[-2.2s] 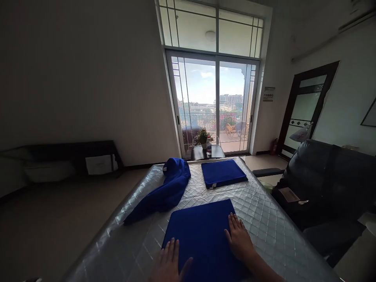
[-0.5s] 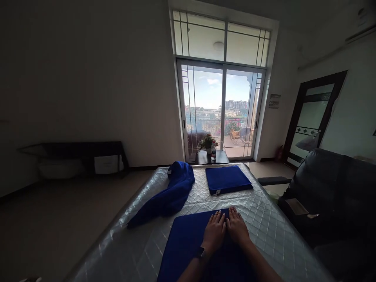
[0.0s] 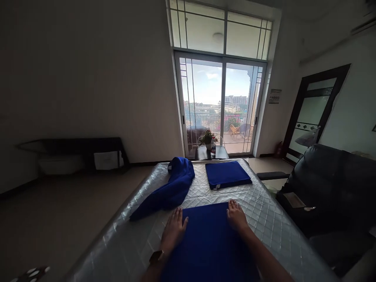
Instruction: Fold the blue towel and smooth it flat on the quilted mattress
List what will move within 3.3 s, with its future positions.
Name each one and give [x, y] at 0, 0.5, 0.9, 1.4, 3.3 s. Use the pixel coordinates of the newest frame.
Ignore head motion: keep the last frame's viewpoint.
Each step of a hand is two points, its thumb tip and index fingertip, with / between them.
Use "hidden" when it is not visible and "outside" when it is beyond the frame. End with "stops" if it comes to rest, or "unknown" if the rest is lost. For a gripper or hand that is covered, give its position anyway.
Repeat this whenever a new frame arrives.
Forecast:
left hand: [186, 218]/[182, 210] [195, 211]/[190, 205] [221, 216]/[220, 207] [183, 216]/[179, 208] [177, 212]/[180, 209]
right hand: [227, 210]/[229, 201] [226, 210]/[228, 200] [226, 210]/[228, 200] [226, 210]/[228, 200] [233, 200]/[231, 199]

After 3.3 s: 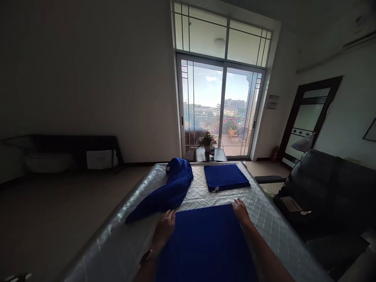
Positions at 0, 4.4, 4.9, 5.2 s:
blue towel: [205, 243] [219, 252] [210, 253] [210, 249]
right hand: [233, 203]/[230, 202] [265, 207]/[263, 203] [237, 206]/[235, 206] [235, 205]/[233, 204]

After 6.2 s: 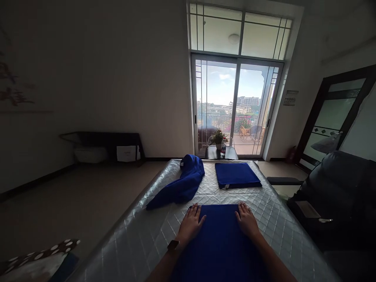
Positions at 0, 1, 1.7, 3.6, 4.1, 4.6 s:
left hand: [205, 217]/[202, 207] [207, 216]/[201, 206] [183, 213]/[184, 207] unknown

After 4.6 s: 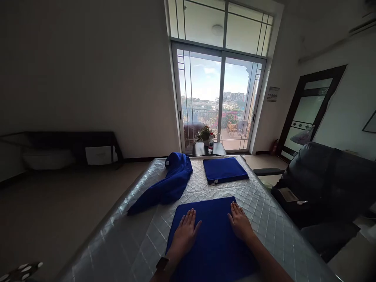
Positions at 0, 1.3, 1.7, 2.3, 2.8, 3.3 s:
left hand: [198, 224]/[196, 212] [189, 224]/[182, 213] [195, 223]/[188, 212] [222, 231]/[218, 216] [187, 236]/[181, 224] [236, 248]/[234, 226]
right hand: [229, 215]/[230, 204] [230, 215]/[231, 205] [231, 226]/[233, 213] [232, 226]/[233, 213] [233, 228]/[234, 215] [236, 247]/[236, 230]

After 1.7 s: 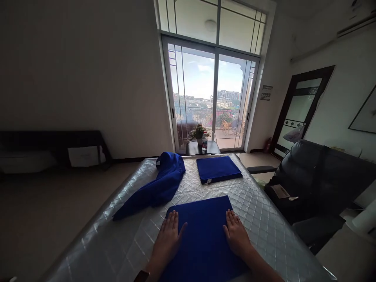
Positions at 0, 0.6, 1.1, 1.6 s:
left hand: [186, 225]/[179, 214] [214, 231]/[210, 216] [178, 239]/[172, 226] [228, 248]/[226, 226]
right hand: [224, 226]/[226, 213] [225, 226]/[226, 212] [226, 228]/[227, 214] [229, 247]/[229, 229]

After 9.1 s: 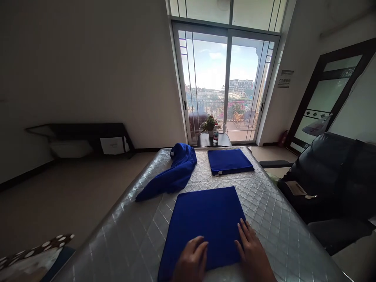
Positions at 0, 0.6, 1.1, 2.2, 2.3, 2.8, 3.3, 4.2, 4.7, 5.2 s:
left hand: [203, 251]/[209, 243] [191, 253]/[192, 232] [182, 255]/[179, 239] [185, 237]/[175, 221] [186, 236]/[176, 221] [218, 217]/[213, 205] [208, 210]/[203, 199] [188, 209]/[180, 201] [216, 200]/[212, 192] [195, 199]/[190, 192]
right hand: [237, 242]/[237, 227] [235, 244]/[237, 227] [233, 235]/[235, 219] [229, 218]/[233, 206] [227, 212]/[231, 200] [228, 206]/[231, 195] [228, 205]/[231, 195] [226, 197]/[229, 188] stops

